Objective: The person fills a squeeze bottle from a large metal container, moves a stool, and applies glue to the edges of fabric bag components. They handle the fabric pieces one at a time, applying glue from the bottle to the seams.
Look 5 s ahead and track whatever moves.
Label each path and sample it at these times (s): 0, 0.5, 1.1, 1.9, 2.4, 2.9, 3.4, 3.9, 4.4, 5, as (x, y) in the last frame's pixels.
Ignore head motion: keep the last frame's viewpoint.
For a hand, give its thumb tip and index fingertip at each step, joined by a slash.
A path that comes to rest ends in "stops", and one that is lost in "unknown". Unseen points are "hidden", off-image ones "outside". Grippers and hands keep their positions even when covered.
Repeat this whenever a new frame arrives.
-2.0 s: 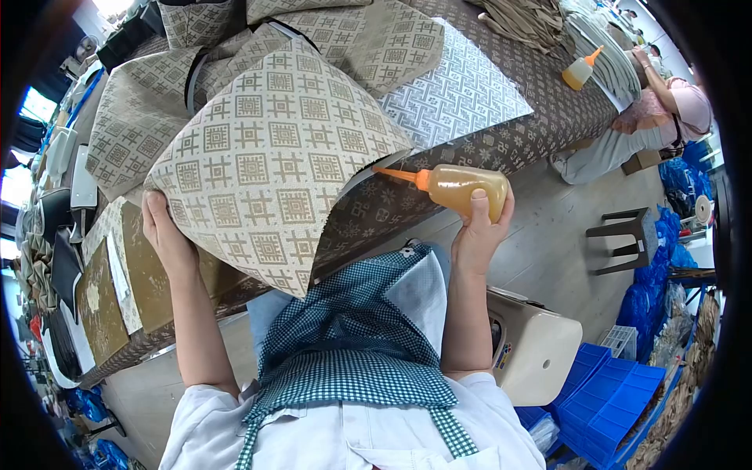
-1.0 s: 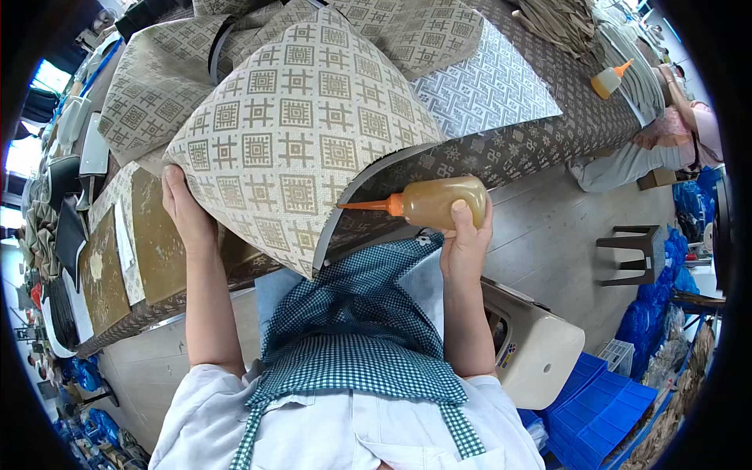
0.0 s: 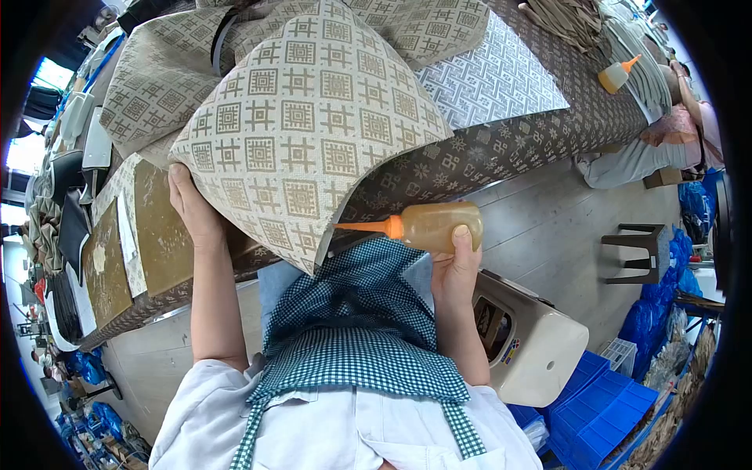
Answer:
squeeze glue bottle with orange nozzle: (435, 227) (445, 242) (499, 251) (510, 276) (510, 281) (500, 287) (519, 273) (578, 291) (590, 276) (583, 270)
beige patterned fabric bag shell: (305, 139) (320, 131) (348, 72) (400, 115) (400, 120) (402, 124) (395, 106) (475, 14) (578, 36) (565, 67)
left hand: (173, 166)/(193, 150) (183, 125)/(175, 96) outside outside outside outside outside outside (532, 50)/(528, 35) (505, 38)/(507, 43)
right hand: (462, 228)/(460, 206) (478, 240)/(461, 216) (534, 259)/(520, 227) (520, 293)/(556, 256) (518, 305)/(557, 265) (515, 311)/(548, 264) (530, 292)/(560, 256) (598, 318)/(599, 285) (612, 301)/(607, 275) (609, 294)/(601, 267)

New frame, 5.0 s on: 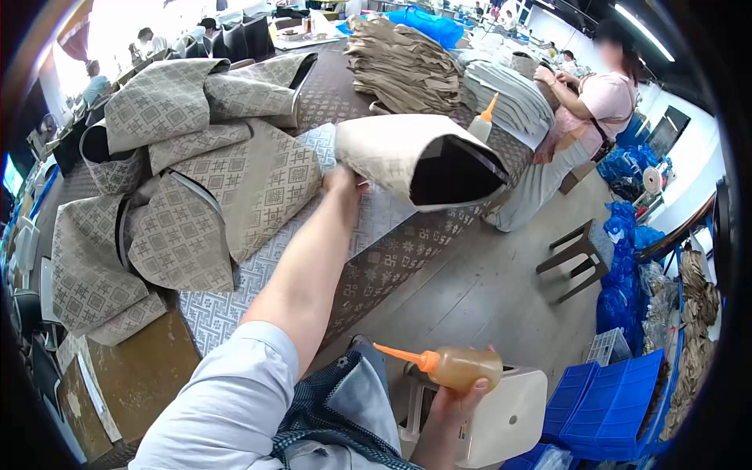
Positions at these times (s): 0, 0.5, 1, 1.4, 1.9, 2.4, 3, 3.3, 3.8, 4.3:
squeeze glue bottle with orange nozzle: (462, 368) (475, 373) (447, 379) (431, 391) (406, 393) (401, 390) (341, 362) (359, 359) (395, 388) (407, 386)
beige patterned fabric bag shell: (417, 159) (401, 118) stops
beige patterned fabric bag shell: (264, 182) (264, 182) (244, 176) (184, 262) (185, 319) (236, 283) (171, 215) (153, 253) (212, 268) (221, 264)
left hand: (350, 160)/(355, 163) (369, 167)/(368, 177) (263, 212)/(257, 195) (119, 280)/(133, 267) (125, 330)/(112, 306) (159, 255)/(164, 248) (124, 217)/(125, 218) (82, 220)/(90, 222) (133, 190)/(107, 158) (166, 277)/(172, 259)
right hand: (490, 384)/(491, 349) (502, 388)/(503, 354) (477, 399)/(479, 357) (464, 413)/(461, 364) (436, 413)/(434, 364) (436, 413)/(433, 364) (368, 373)/(374, 327) (384, 378)/(386, 328) (429, 410)/(425, 357) (439, 406)/(442, 356)

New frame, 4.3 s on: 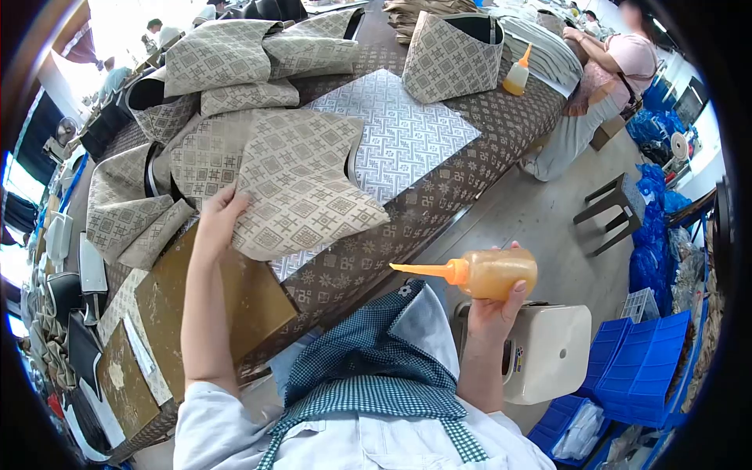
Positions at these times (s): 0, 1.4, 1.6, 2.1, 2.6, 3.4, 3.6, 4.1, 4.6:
squeeze glue bottle with orange nozzle: (493, 274) (468, 225) (458, 227) (434, 232) (418, 242) (406, 280) (410, 275) (433, 286) (483, 268)
beige patterned fabric bag shell: (303, 182) (311, 207) (310, 208) (310, 210) (309, 210) (312, 211) (312, 211) (325, 207) (302, 117)
left hand: (247, 196)/(251, 182) (243, 177)/(251, 172) (243, 176)/(251, 172) (243, 176)/(251, 172) (243, 177)/(250, 171) (244, 177)/(251, 172) (245, 179)/(252, 172) (332, 112)/(327, 114) (192, 71)/(200, 56)
right hand: (527, 284)/(519, 247) (479, 225)/(497, 211) (469, 227)/(485, 212) (447, 228)/(461, 212) (431, 236)/(441, 217) (422, 273)/(423, 250) (425, 271)/(428, 250) (455, 282)/(449, 262) (509, 270)/(504, 246)

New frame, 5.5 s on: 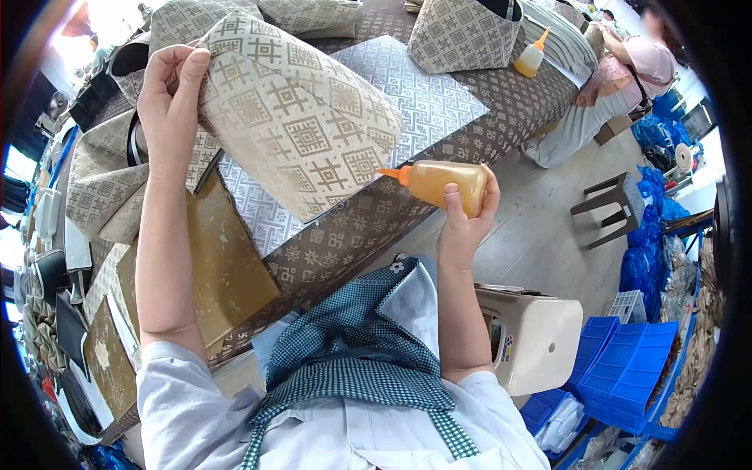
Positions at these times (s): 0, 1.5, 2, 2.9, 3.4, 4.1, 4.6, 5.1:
squeeze glue bottle with orange nozzle: (443, 184) (444, 209) (416, 208) (374, 236) (365, 265) (370, 269) (419, 262) (423, 236)
beige patterned fabric bag shell: (300, 117) (260, 193) (260, 195) (260, 196) (260, 196) (260, 196) (267, 161) (250, 160)
left hand: (202, 53)/(196, 53) (163, 230)/(161, 205) (153, 227)/(174, 212) (157, 225)/(177, 214) (159, 227)/(178, 215) (225, 110)/(216, 89) (250, 57)/(253, 38) (144, 100)/(145, 72)
right hand: (450, 184)/(481, 167) (457, 211)/(481, 194) (427, 206)/(448, 190) (386, 229)/(403, 206) (380, 259)/(386, 237) (386, 266)/(395, 238) (446, 258)/(439, 233) (436, 240)/(465, 207)

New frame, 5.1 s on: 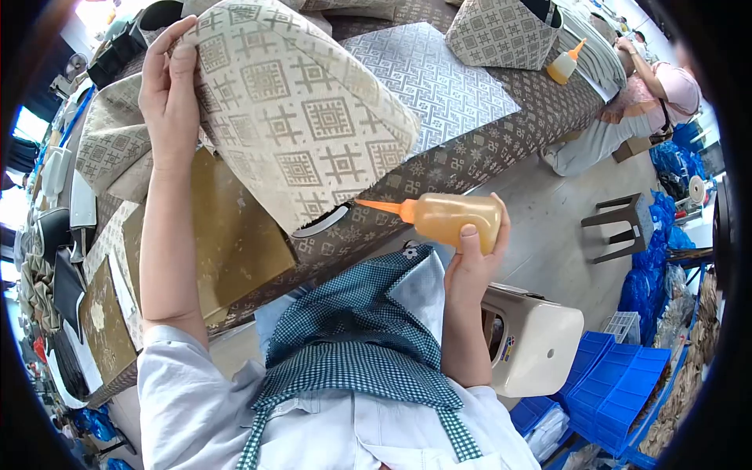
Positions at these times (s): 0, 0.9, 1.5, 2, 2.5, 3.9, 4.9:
squeeze glue bottle with orange nozzle: (452, 220) (431, 234) (437, 229) (448, 209) (496, 214) (524, 234) (501, 231)
beige patterned fabric bag shell: (300, 112) (304, 117) (307, 108) (319, 99) (303, 64) (485, 45) (485, 45)
beige patterned fabric bag shell: hidden hidden hidden hidden hidden (247, 69) (307, 132)
left hand: (184, 41)/(188, 15) (206, 48)/(206, 20) (213, 41)/(213, 27) (231, 20)/(229, 13) (200, 3)/(212, 10) (240, 119)/(239, 89) (313, 213)/(297, 214)
right hand: (466, 225)/(495, 198) (441, 239)/(477, 209) (444, 236)/(480, 207) (446, 213)/(492, 189) (512, 223)/(531, 208) (550, 251)/(547, 227) (521, 241)/(530, 220)

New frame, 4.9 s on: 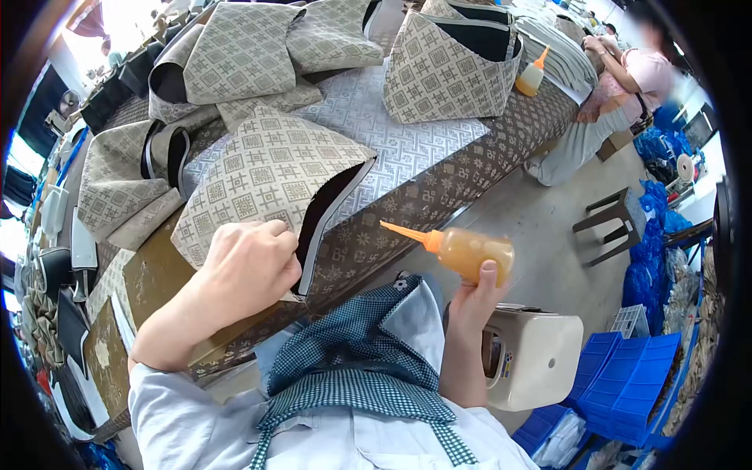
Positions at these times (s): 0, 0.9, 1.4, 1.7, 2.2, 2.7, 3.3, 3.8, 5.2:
squeeze glue bottle with orange nozzle: (472, 255) (435, 185) (418, 197) (406, 206) (393, 227) (385, 255) (391, 269) (416, 277) (416, 260)
beige patterned fabric bag shell: (276, 188) (268, 191) (268, 190) (268, 193) (267, 197) (268, 201) (269, 204) (282, 216) (260, 183)
left hand: (288, 258)/(275, 260) (289, 267)/(278, 265) (291, 269)/(280, 268) (291, 275)/(280, 274) (292, 277)/(282, 278) (292, 280)/(282, 280) (291, 283)/(285, 281) (296, 183)/(284, 162) (143, 136)/(144, 109)
right hand: (491, 263)/(503, 239) (440, 182)/(471, 164) (430, 193)/(447, 177) (418, 199)/(433, 182) (403, 219)/(416, 198) (397, 248)/(404, 223) (408, 264)/(407, 243) (442, 267)/(424, 250) (417, 264)/(458, 228)

